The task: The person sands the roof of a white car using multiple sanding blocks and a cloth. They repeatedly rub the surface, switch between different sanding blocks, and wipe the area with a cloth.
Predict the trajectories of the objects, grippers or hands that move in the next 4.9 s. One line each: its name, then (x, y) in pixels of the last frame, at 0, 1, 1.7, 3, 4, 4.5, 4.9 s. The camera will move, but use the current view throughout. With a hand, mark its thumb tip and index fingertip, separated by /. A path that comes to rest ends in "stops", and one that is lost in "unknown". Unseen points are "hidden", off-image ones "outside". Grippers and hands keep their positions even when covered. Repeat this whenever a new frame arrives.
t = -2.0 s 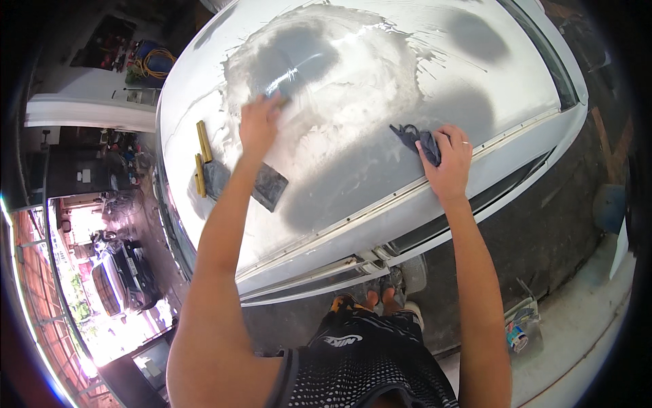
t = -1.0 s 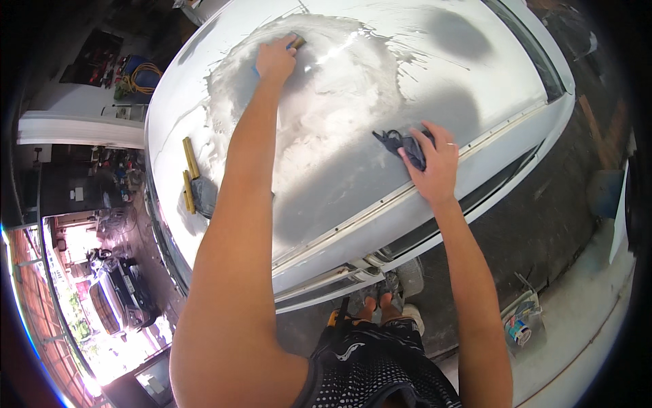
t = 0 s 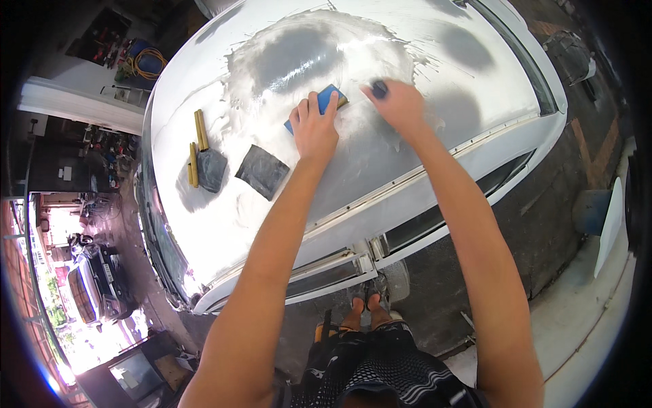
blue sanding block: (317, 108) (322, 88) (298, 50) (304, 48) (328, 87) (323, 81) (319, 88)
black sandpaper sheet with yellow backing: (334, 102) (338, 89) (313, 41) (318, 40) (344, 87) (339, 80) (332, 91)
dark blue-gray cloth: (380, 90) (470, 130) (461, 126) (462, 127) (469, 129) stops
left hand: (331, 117)/(335, 96) (330, 94)/(342, 79) (313, 51)/(318, 41) (318, 52)/(324, 41) (335, 87)/(345, 73) (330, 88)/(337, 75) (322, 99)/(333, 83)
right hand: (365, 89)/(381, 91) (462, 125)/(473, 124) (452, 122)/(464, 119) (454, 124)/(465, 122) (462, 124)/(473, 122) stops

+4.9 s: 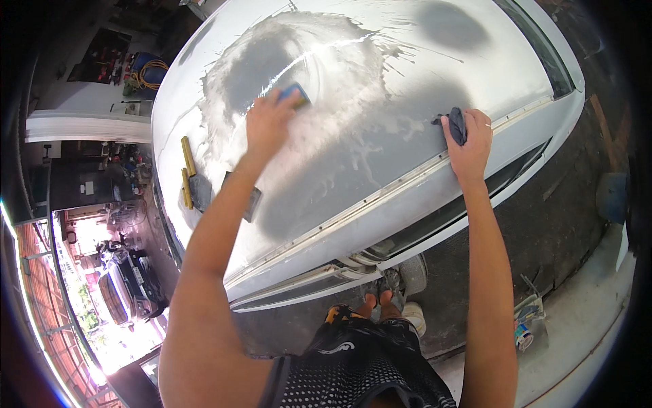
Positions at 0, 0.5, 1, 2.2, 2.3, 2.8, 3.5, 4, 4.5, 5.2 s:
blue sanding block: (284, 101) (249, 100) (221, 91) (226, 121) (205, 98) (210, 109) (206, 115) (220, 116) (252, 118) (230, 69)
black sandpaper sheet with yellow backing: (298, 101) (263, 89) (229, 79) (236, 113) (213, 86) (218, 100) (212, 105) (226, 106) (262, 112) (241, 56)
left hand: (290, 111)/(298, 92) (259, 96)/(262, 81) (231, 86)/(230, 73) (238, 120)/(237, 103) (217, 97)/(213, 86) (219, 114)/(216, 101) (213, 112)/(210, 101) (230, 114)/(225, 102) (260, 127)/(262, 108) (242, 65)/(243, 54)

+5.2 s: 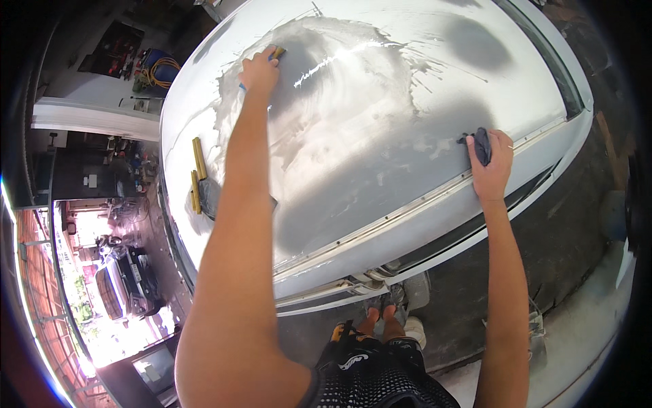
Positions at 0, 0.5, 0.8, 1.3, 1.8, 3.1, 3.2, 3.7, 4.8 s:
blue sanding block: (263, 66) (284, 55) (300, 84) (289, 68) (257, 68) (257, 85) (262, 83) (269, 107) (295, 240)
black sandpaper sheet with yellow backing: (275, 54) (299, 42) (315, 75) (304, 57) (269, 55) (269, 75) (275, 70) (280, 98) (290, 232)
left hand: (276, 64)/(278, 53) (297, 58)/(302, 44) (310, 84)/(319, 68) (301, 72)/(307, 55) (270, 68)/(272, 56) (273, 86)/(275, 72) (273, 78)/(272, 66) (279, 105)/(281, 90) (271, 231)/(285, 219)

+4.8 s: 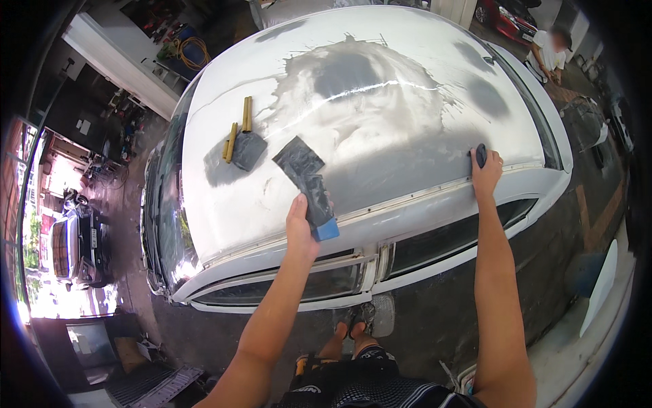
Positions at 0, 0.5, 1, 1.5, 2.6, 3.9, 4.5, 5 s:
blue sanding block: (320, 209) (332, 181) (341, 165) (263, 88) (263, 71) (394, 97) (293, 234) (269, 316)
black sandpaper sheet with yellow backing: (317, 200) (328, 173) (379, 136) (451, 147) (452, 153) (454, 152) (452, 146) (450, 216)
dark blue-gray cloth: (480, 156) (410, 168) stops
left hand: (300, 195)/(315, 188) (315, 169)/(320, 156) (346, 164)/(345, 160) (265, 96)/(256, 98) (264, 82)/(257, 80) (381, 113)/(385, 103) (286, 236)/(296, 226) (257, 320)/(271, 302)
right hand: (469, 150)/(480, 149) (326, 177)/(335, 175) (407, 141)/(403, 143) (463, 154)/(460, 162) (462, 159)/(459, 170) (465, 159)/(461, 167) (453, 149)/(458, 153) (449, 217)/(450, 209)

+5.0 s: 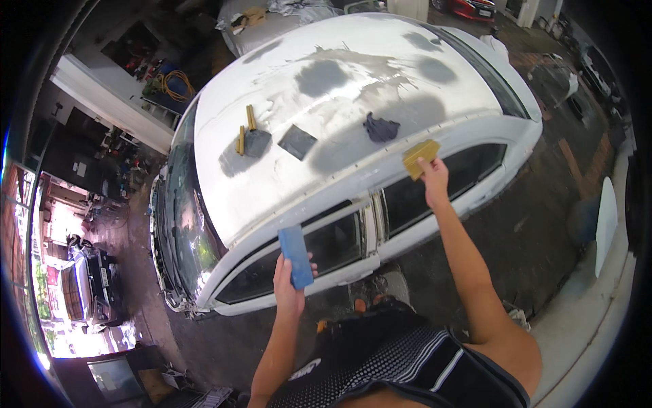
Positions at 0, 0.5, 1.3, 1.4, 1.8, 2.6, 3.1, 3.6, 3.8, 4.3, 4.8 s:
blue sanding block: (295, 256) (395, 254) (402, 264) (395, 268) (377, 273) (377, 264) (371, 268) (370, 270) (371, 269) (353, 269) (355, 273)
black sandpaper sheet with yellow backing: (421, 158) (414, 243) (413, 254) (406, 253) (366, 254) (384, 252) (381, 262) (376, 265) (380, 266) (368, 264) (369, 268)
left hand: (286, 259)/(295, 246) (397, 271)/(394, 243) (404, 285)/(402, 259) (389, 276)/(380, 249) (347, 249)/(351, 240) (381, 276)/(384, 257) (380, 284)/(385, 269) (370, 283)/(363, 253) (375, 287)/(370, 258) (363, 279)/(364, 254) (369, 282)/(370, 259)
right hand: (420, 159)/(420, 154) (408, 253)/(407, 236) (406, 266)/(406, 254) (401, 267)/(403, 252) (380, 275)/(379, 255) (389, 261)/(385, 250) (386, 261)/(378, 256) (385, 261)/(375, 254) (386, 260)/(376, 255) (377, 264)/(370, 263) (376, 270)/(378, 262)

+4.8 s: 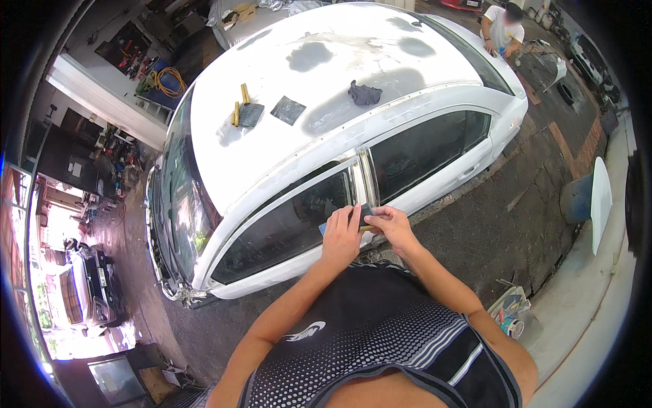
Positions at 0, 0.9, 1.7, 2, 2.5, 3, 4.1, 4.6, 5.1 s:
blue sanding block: (345, 222) (333, 206) (318, 78) (351, 75) (312, 60) (309, 57) (325, 76) (314, 67) (303, 53)
black sandpaper sheet with yellow backing: (359, 217) (329, 199) (323, 74) (360, 71) (319, 57) (315, 52) (332, 74) (323, 62) (310, 49)
dark blue-gray cloth: (365, 94) (358, 92) (404, 85) (403, 85) (403, 83) (403, 83) (407, 84) (404, 82) (400, 81)
left hand: (360, 233)/(359, 206) (324, 196)/(331, 190) (325, 81)/(325, 71) (360, 79)/(363, 68) (318, 62)/(322, 56) (315, 55)/(317, 48) (331, 78)/(336, 70) (320, 66)/(322, 59) (308, 54)/(313, 48)
right hand: (366, 218)/(368, 212) (349, 98)/(356, 88) (404, 87)/(409, 82) (404, 90)/(409, 84) (405, 92)/(410, 85) (404, 92)/(408, 85) (408, 93)/(413, 86) (405, 91)/(410, 84) (402, 89)/(406, 82)

